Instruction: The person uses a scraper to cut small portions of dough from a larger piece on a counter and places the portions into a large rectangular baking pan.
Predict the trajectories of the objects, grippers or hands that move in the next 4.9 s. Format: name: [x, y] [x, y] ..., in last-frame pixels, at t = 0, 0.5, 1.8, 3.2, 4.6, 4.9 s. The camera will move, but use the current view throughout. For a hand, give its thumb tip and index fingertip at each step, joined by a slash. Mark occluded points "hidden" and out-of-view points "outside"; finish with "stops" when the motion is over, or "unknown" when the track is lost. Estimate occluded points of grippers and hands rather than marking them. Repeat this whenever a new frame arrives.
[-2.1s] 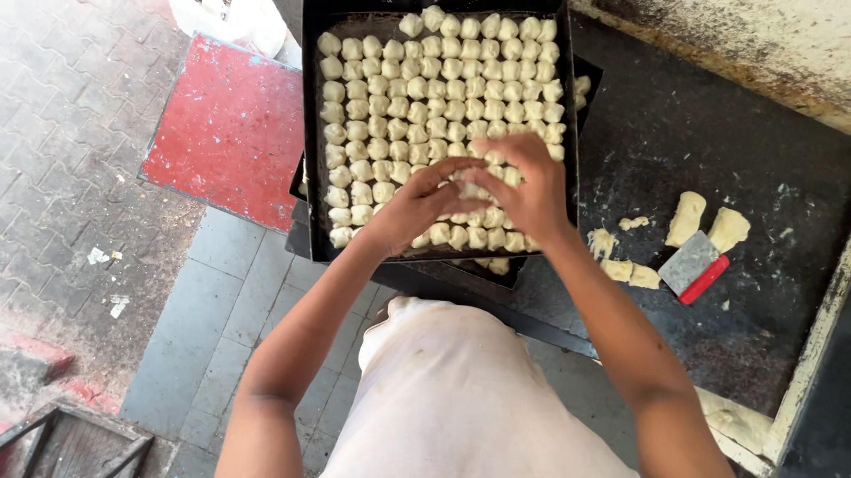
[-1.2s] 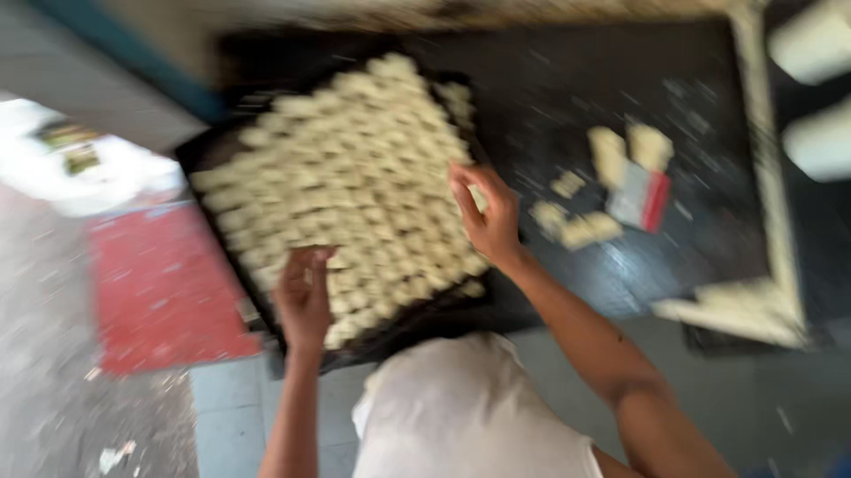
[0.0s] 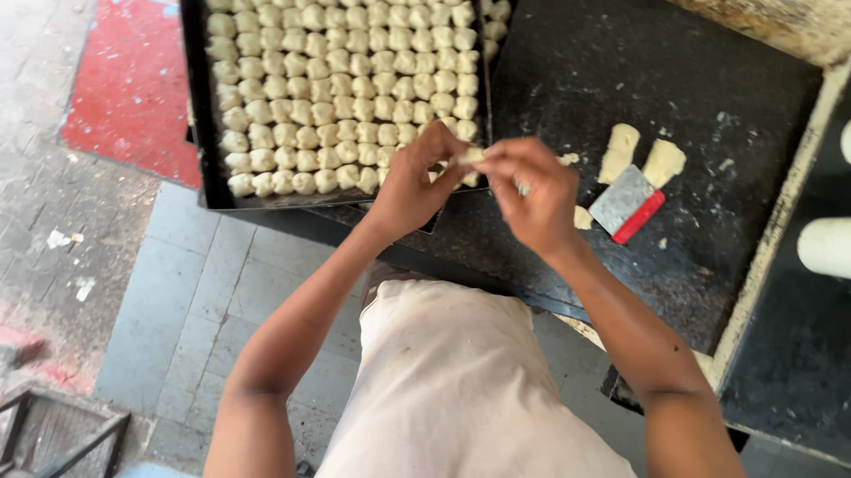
long strip of dough: [618, 153] [618, 153] [618, 153] [618, 153] [618, 153] [613, 170]
small dough portion: [469, 157] [378, 138] hidden hidden hidden hidden
small dough portion: [581, 218] [581, 218] [478, 187] hidden hidden hidden
ragged dough scrap: [516, 190] [516, 190] [516, 190] [516, 190] [560, 156] [552, 165]
left hand: [466, 177]/[459, 161] [375, 137]/[388, 112] [468, 199]/[493, 176] [273, 49]/[302, 17] [497, 229]/[505, 199] [549, 249]/[556, 223]
right hand: [486, 176]/[482, 165] [396, 125]/[393, 118] [507, 200]/[513, 183] [418, 130]/[410, 102] [576, 183]/[565, 169] [616, 177]/[623, 162]

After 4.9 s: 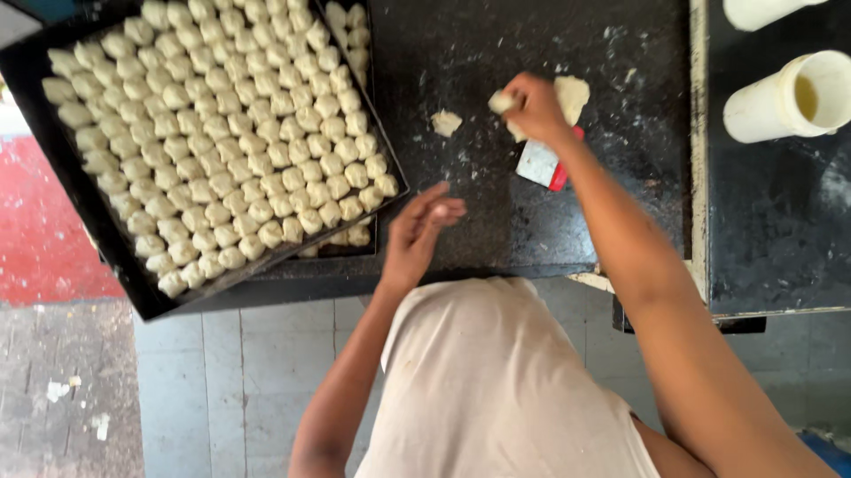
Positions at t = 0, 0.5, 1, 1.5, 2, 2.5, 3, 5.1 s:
metal dough scraper with red handle: [547, 162] [547, 162] [520, 143] [522, 186] [547, 174] stops
long strip of dough: [505, 105] [493, 213] [491, 209] [485, 200] [509, 222] stops
small dough portion: hidden hidden hidden [459, 200] [434, 179] [307, 193] [148, 202] hidden
left hand: [443, 207]/[441, 179] [488, 230]/[503, 202] [459, 211]/[464, 194] [461, 208]/[462, 185] [442, 191]/[443, 155] [318, 202]/[302, 187] [159, 217]/[154, 181] [114, 294]/[61, 284]
right hand: [505, 111]/[505, 95] [501, 215]/[503, 199] [517, 145]/[539, 130] [528, 186]/[553, 167] [444, 184]/[436, 168] [318, 202]/[302, 186] [147, 187]/[125, 148] [709, 6]/[730, 8]

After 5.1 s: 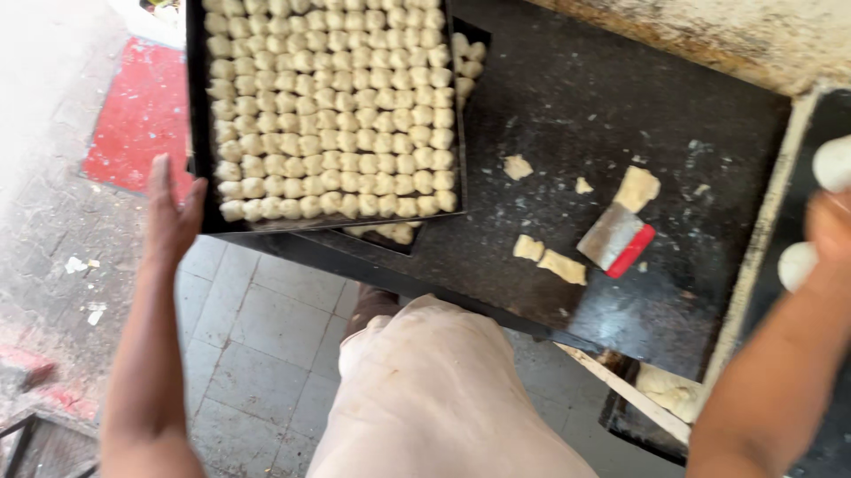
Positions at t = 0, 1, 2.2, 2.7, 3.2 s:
left hand: [202, 182]/[165, 156] [196, 167]/[177, 137] [334, 210]/[337, 174] [236, 213]/[195, 172] [220, 201]/[175, 177]
right hand: [834, 136]/outside [201, 39]/outside [724, 228]/[723, 228] unknown

